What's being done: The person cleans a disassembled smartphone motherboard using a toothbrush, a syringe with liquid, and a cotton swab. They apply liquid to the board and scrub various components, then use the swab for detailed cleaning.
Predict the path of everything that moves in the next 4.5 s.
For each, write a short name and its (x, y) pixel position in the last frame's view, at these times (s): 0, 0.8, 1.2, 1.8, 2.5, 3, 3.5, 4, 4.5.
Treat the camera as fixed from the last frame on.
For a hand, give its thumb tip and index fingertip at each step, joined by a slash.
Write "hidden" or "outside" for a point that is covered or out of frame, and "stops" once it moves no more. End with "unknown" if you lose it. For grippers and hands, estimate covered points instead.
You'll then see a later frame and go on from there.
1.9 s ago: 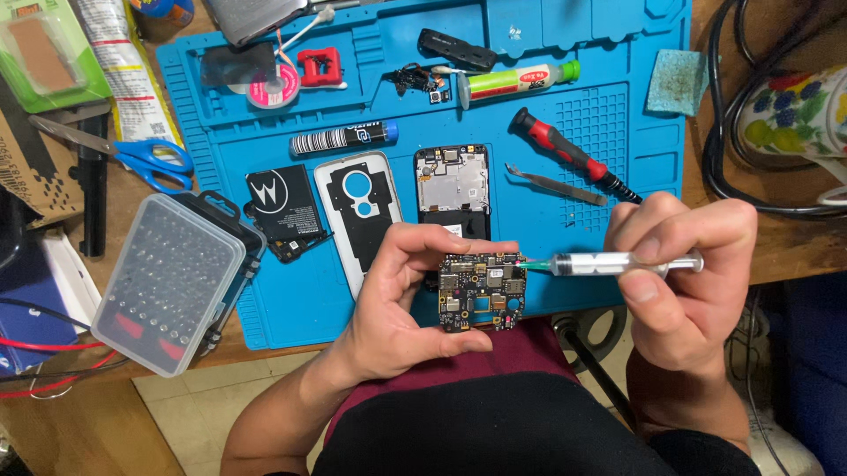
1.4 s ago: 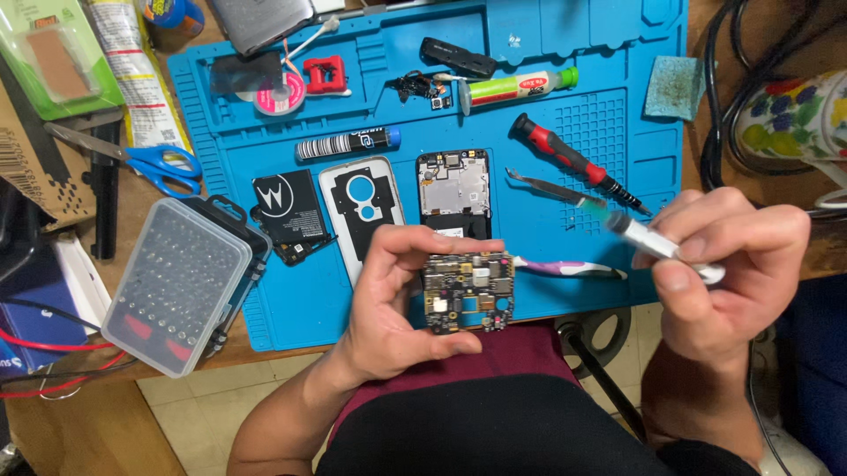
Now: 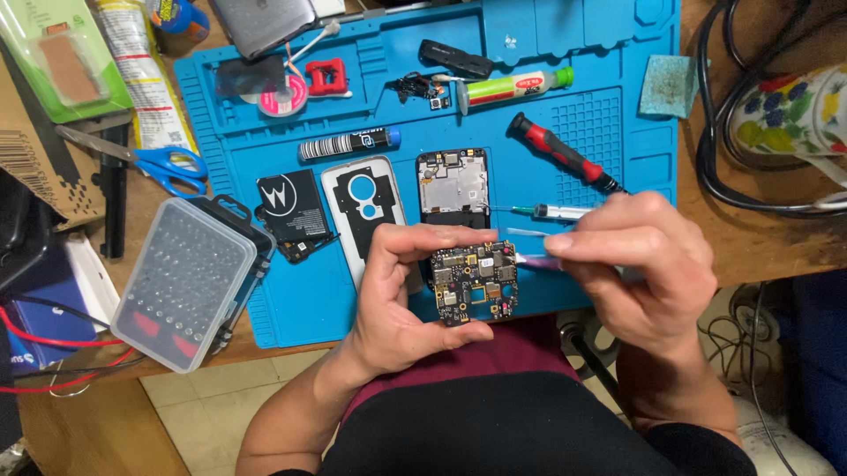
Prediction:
smartphone motherboard: (474, 283) (481, 298) stops
metal tweezers: (535, 234) (507, 268) (492, 279) (486, 281) (487, 284) stops
left hand: (488, 341)/(444, 245) (493, 359)/(451, 261) (491, 360)/(448, 263) (487, 361)/(445, 265) (489, 362)/(446, 266) stops
right hand: (560, 248)/(562, 241) (523, 280)/(529, 257) (502, 282)/(510, 269) (496, 283)/(507, 270) (496, 286)/(507, 275) (503, 287)/(511, 277) stops

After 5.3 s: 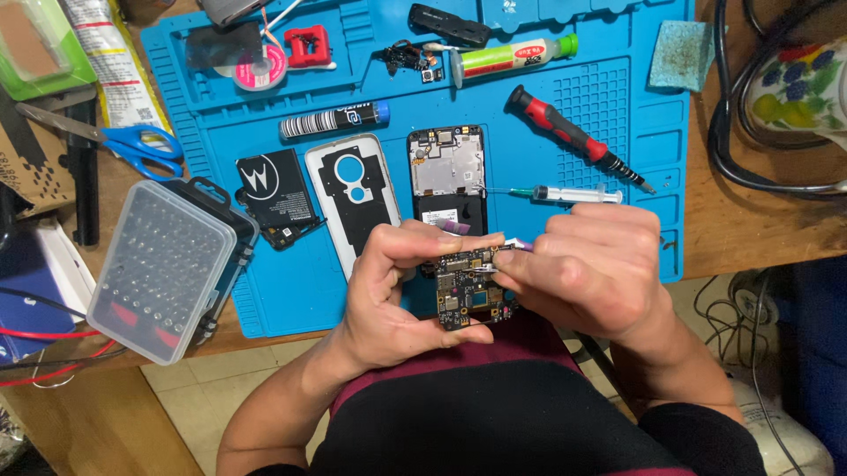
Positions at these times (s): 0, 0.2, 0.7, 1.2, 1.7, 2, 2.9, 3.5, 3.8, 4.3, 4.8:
smartphone motherboard: (474, 287) (473, 287) (438, 265) (448, 268) (465, 279) (473, 280) (481, 282) (475, 280) (479, 286) (469, 278) (466, 271)
metal tweezers: (486, 268) (483, 270) (579, 192) (567, 157) stops
purple and white toothbrush: (523, 245) (523, 245) (523, 245) (587, 224) (536, 251) (503, 271) (556, 304) (550, 305) (535, 298) (566, 262) (551, 284)
left hand: (487, 348)/(442, 251) (487, 346)/(443, 253) (453, 324)/(398, 230) (463, 328)/(415, 229) (475, 338)/(428, 238) (482, 339)/(439, 241) (495, 334)/(447, 246) (489, 335)/(458, 232) (496, 338)/(445, 256) (486, 328)/(441, 236) (480, 325)/(425, 237)
right hand: (499, 273)/(504, 259) (497, 274)/(502, 261) (559, 196)/(583, 177) (583, 222)/(611, 217) (567, 247)/(567, 227) (522, 261)/(521, 240) (543, 266)/(544, 255) (534, 275)/(534, 257) (528, 271)/(527, 256) (567, 251)/(573, 228) (546, 261)/(552, 261)

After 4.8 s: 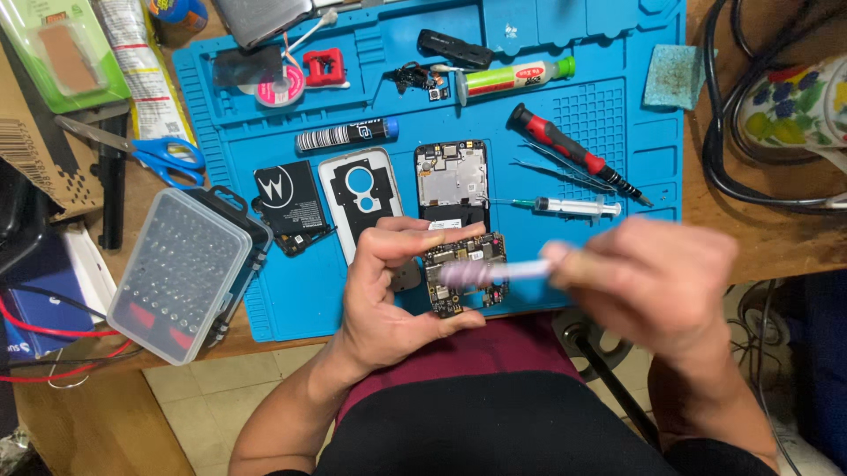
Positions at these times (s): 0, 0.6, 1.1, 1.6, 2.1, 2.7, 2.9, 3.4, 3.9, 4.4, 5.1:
smartphone motherboard: (466, 274) (466, 276) (464, 275) (465, 272) (454, 281) (456, 286) (457, 288) (460, 285) (470, 280) (463, 274) (441, 276)
purple and white toothbrush: (533, 270) (542, 252) (544, 261) (521, 267) (555, 251) (545, 307) (561, 266) (555, 250) (524, 277) (502, 305) (533, 266)
left hand: (479, 327)/(427, 240) (481, 329)/(430, 242) (481, 328)/(430, 245) (483, 323)/(428, 240) (475, 343)/(415, 250) (470, 346)/(415, 256) (473, 350)/(418, 258) (478, 343)/(427, 248) (485, 331)/(434, 249) (475, 322)/(425, 249) (464, 332)/(404, 251)
right hand: (542, 265)/(547, 265) (559, 255)/(561, 235) (560, 264)/(560, 244) (535, 272)/(535, 251) (574, 267)/(578, 243) (560, 314)/(554, 289) (575, 277)/(587, 258) (570, 261)/(577, 240) (537, 284)/(538, 264) (514, 310)/(512, 286) (546, 278)/(548, 253)

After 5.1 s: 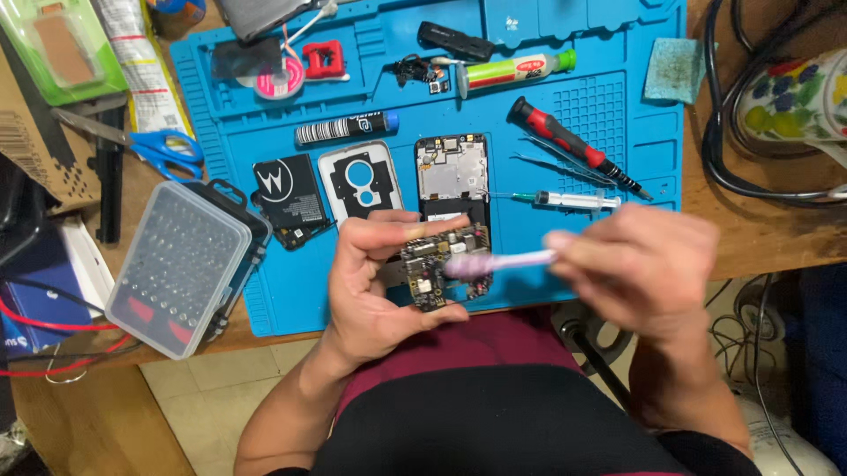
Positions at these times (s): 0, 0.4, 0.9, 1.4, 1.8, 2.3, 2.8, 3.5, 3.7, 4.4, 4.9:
smartphone motherboard: (445, 267) (423, 273) (434, 282) (449, 287) (453, 278) (457, 276) (437, 272) (441, 272) (442, 270) (471, 268) (419, 260)
purple and white toothbrush: (536, 258) (551, 247) (486, 289) (500, 270) (498, 285) (495, 302) (545, 270) (555, 243) (519, 286) (534, 236) (582, 213)
left hand: (467, 324)/(408, 242) (440, 332)/(385, 243) (450, 343)/(397, 252) (458, 341)/(408, 254) (463, 333)/(416, 244) (466, 332)/(421, 239) (460, 333)/(399, 245) (461, 328)/(403, 237) (470, 318)/(408, 237) (477, 320)/(456, 218) (438, 304)/(389, 217)
right hand: (550, 270)/(551, 245) (560, 261)/(569, 240) (503, 291)/(499, 265) (508, 274)/(517, 257) (507, 287)/(515, 277) (508, 305)/(506, 279) (558, 277)/(567, 266) (524, 251)/(528, 229) (494, 282)/(496, 249) (514, 260)/(531, 262) (591, 230)/(605, 224)

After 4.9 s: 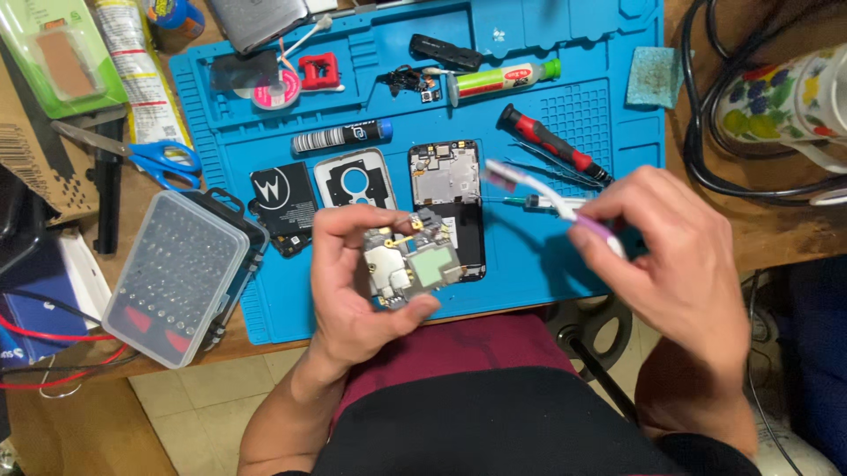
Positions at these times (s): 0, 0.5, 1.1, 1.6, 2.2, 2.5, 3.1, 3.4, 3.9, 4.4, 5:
smartphone motherboard: (412, 260) (425, 247) (443, 257) (452, 271) (461, 278) stops
clear syringe with green needle hub: (556, 204) (556, 204) (615, 236) (582, 271) (570, 250) (563, 246) (562, 253) (562, 255) (579, 249) (594, 251) (592, 243)
purple and white toothbrush: (566, 212) (553, 229) (546, 229) stops
left hand: (430, 302)/(381, 220) (446, 289)/(399, 210) (458, 305)/(421, 218) (463, 327)/(432, 230) (467, 330)/(446, 238) (464, 331)/(447, 238) (469, 330)/(449, 240) stops
right hand: (576, 228)/(590, 223) (564, 225)/(575, 199) (610, 245)/(626, 218) (604, 278)/(632, 251) (593, 254)/(622, 233) (584, 248)/(613, 230) (582, 256)/(613, 239) (581, 259)/(611, 241) (598, 253)/(631, 236) (612, 253)/(654, 239) (609, 243)/(646, 232)

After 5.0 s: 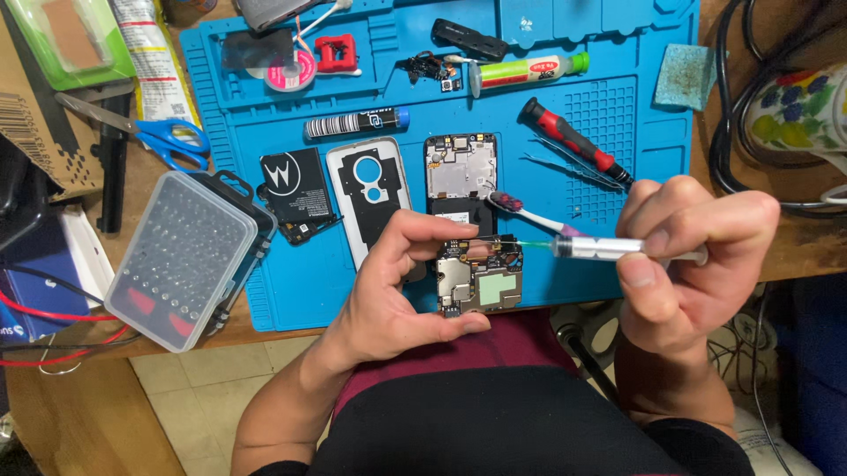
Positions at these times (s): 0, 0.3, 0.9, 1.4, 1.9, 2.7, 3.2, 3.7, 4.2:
clear syringe with green needle hub: (614, 249) (642, 257) (643, 257) (681, 257) (648, 253) (665, 252) (665, 255) (665, 251) (638, 266)
right hand: (634, 250)/(673, 240) (666, 262)/(722, 249) (655, 254)/(710, 246) (697, 247)/(750, 251) (657, 248)/(713, 247) (676, 244)/(737, 241) (682, 244)/(740, 245) (680, 244)/(740, 245) (647, 259)/(696, 258)

